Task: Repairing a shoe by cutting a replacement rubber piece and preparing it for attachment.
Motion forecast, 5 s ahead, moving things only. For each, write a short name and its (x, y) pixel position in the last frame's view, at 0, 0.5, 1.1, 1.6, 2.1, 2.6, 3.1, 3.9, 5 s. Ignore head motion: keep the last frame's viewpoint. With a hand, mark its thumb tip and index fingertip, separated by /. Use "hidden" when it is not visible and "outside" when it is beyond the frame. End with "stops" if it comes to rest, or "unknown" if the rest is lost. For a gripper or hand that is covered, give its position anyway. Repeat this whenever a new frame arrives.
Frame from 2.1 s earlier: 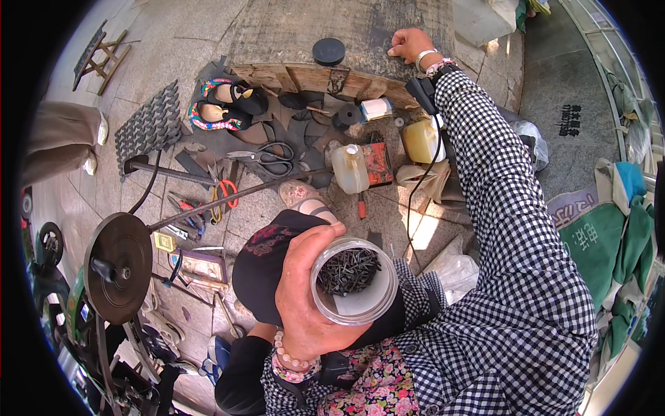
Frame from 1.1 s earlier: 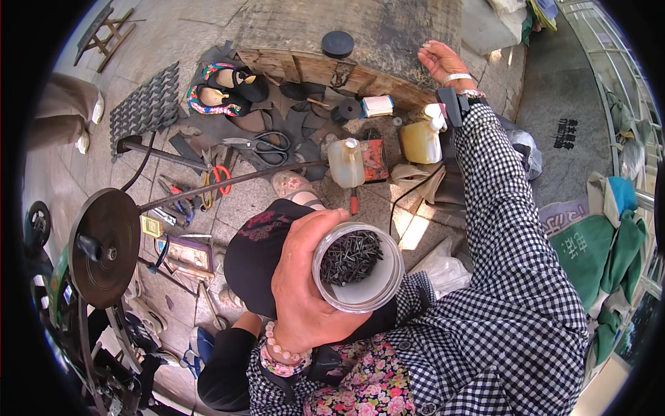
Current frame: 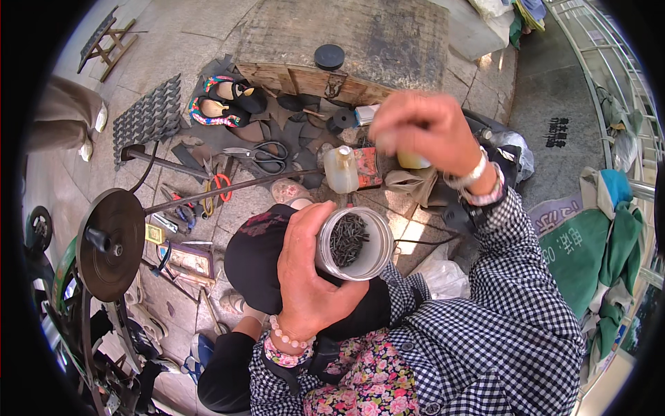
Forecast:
clear plastic jar of nails: (353, 244) (359, 255) (361, 257) (360, 257) (365, 258) (362, 257) (363, 240) (362, 251) (364, 248)
left hand: (359, 265)/(333, 205) (364, 272)/(339, 208) (365, 273)/(342, 210) (368, 272)/(338, 208) (368, 278)/(340, 212) (371, 273)/(342, 210) (365, 263)/(339, 201) stops
right hand: (387, 138)/(381, 124) (397, 66)/(407, 56) (402, 59)/(399, 49) (401, 62)/(398, 59) (399, 58)/(401, 54) (411, 53)/(410, 52) (400, 212)/(391, 207) (409, 66)/(409, 60) (399, 110)/(396, 104)

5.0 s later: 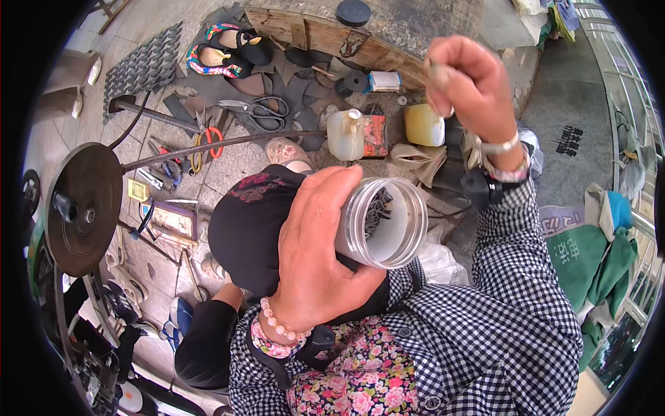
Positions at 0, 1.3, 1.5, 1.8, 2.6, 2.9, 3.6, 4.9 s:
right hand: (436, 78)/(433, 71) (424, 41)/(431, 43) (424, 41)/(430, 43) (425, 31)/(426, 28) (424, 29)/(428, 30) (416, 27)/(422, 26) (434, 76)/(442, 75) (350, 20)/outside

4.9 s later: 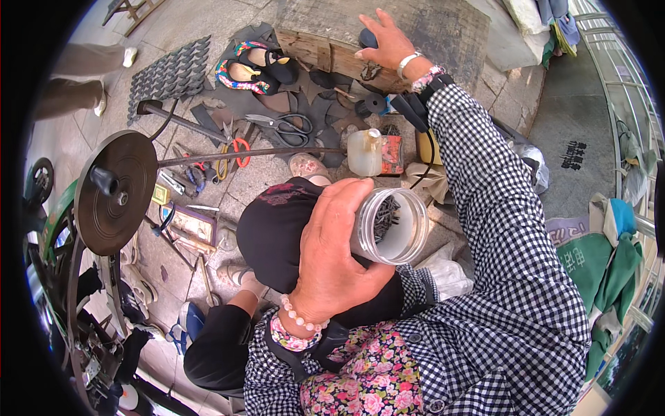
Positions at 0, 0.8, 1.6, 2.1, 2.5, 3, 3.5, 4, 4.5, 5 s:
clear plastic jar of nails: (390, 226) (273, 320) (244, 388) (249, 395) (239, 394) (223, 378) (225, 377) (236, 376) (241, 373) (251, 376)
round black jar lid: (368, 38) (278, 301) (226, 370) (231, 388) (223, 389) (223, 367) (225, 365) (220, 362) (233, 372) (241, 370)
folded green banknote: hidden hidden hidden hidden (181, 323) (229, 245) (227, 240) (225, 401) outside hidden
left hand: (383, 246)/(371, 182) (307, 334)/(248, 301) (266, 380)/(198, 368) (263, 398)/(209, 384) (247, 395)/(205, 385) (244, 382)/(196, 362) (245, 381)/(198, 361) (249, 374)/(203, 365) (258, 372)/(221, 371) (265, 374)/(229, 375)
right hand: (361, 45)/(359, 22) (310, 327)/(251, 299) unknown

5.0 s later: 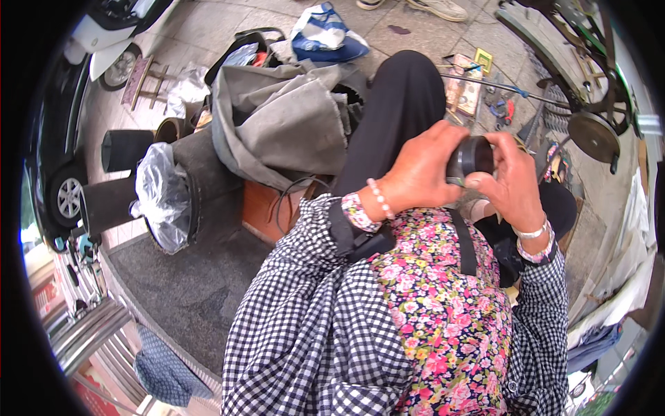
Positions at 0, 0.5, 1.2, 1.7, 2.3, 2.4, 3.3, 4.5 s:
clear plastic jar of nails: (457, 163) (459, 191) (461, 186) (461, 200) (419, 180) (398, 177) (255, 209) hidden
round black jar lid: (480, 160) (481, 182) (482, 188) (486, 208) (445, 183) (427, 171) (243, 213) hidden
folded green banknote: hidden hidden hidden hidden hidden hidden (510, 212) (604, 245)
left hand: (460, 185)/(468, 136) (462, 212)/(481, 160) (463, 214)/(484, 167) (449, 230)/(484, 193) (431, 213)/(449, 151) (425, 207)/(423, 129) (261, 204)/(241, 207) (590, 222)/(591, 220)
right hand: (469, 181)/(487, 143) (481, 226)/(491, 139) (472, 227)/(496, 168) (489, 251)/(497, 178) (448, 216)/(456, 157) (432, 207)/(438, 141) (506, 160)/(498, 158) (583, 267)/(584, 254)

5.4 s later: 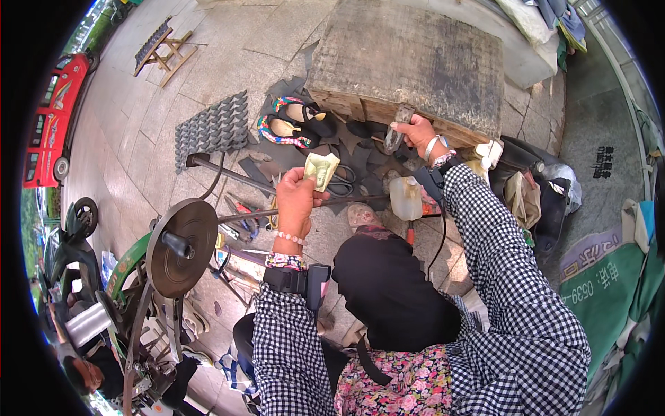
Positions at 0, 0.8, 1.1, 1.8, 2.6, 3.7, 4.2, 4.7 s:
wooden chest lid with metal hasp: (410, 60) (407, 67) (403, 80) stops
left hand: (314, 176)/(315, 172) (333, 185)/(330, 178) (284, 330)/(278, 319) outside outside outside outside outside/(348, 414)
right hand: (395, 122)/(402, 122) (408, 115)/(408, 116) (418, 154)/(415, 149) (431, 313)/(423, 311) (408, 306)/(406, 305) (474, 306)/(471, 305) (430, 251)/(427, 248) (333, 159)/(329, 147)

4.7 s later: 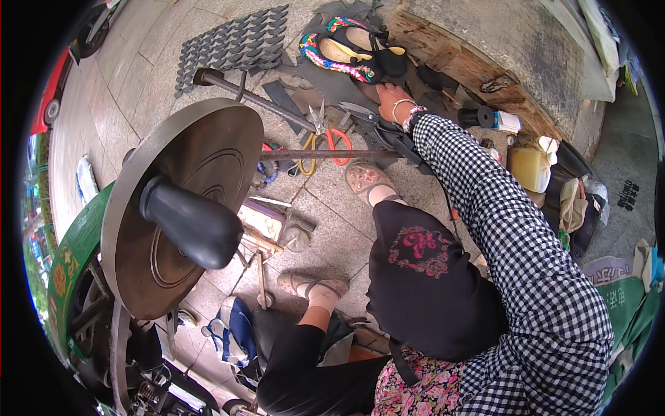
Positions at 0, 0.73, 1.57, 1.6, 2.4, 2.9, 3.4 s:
brown rubber sheet offcut: (370, 93) (391, 90) (355, 85) (352, 120) outside outside hidden
grey and blue lap cloth: (302, 404) (302, 404) (302, 404) (302, 404) outside outside outside
left hand: (350, 400)/(353, 395) (371, 411)/(372, 409) (355, 400)/(354, 396) (343, 399)/(340, 396) outside outside outside
right hand: (384, 105)/(380, 90) (410, 92)/(416, 79) (571, 194)/(538, 139) (555, 202)/(520, 148) outside/(309, 403) outside unknown

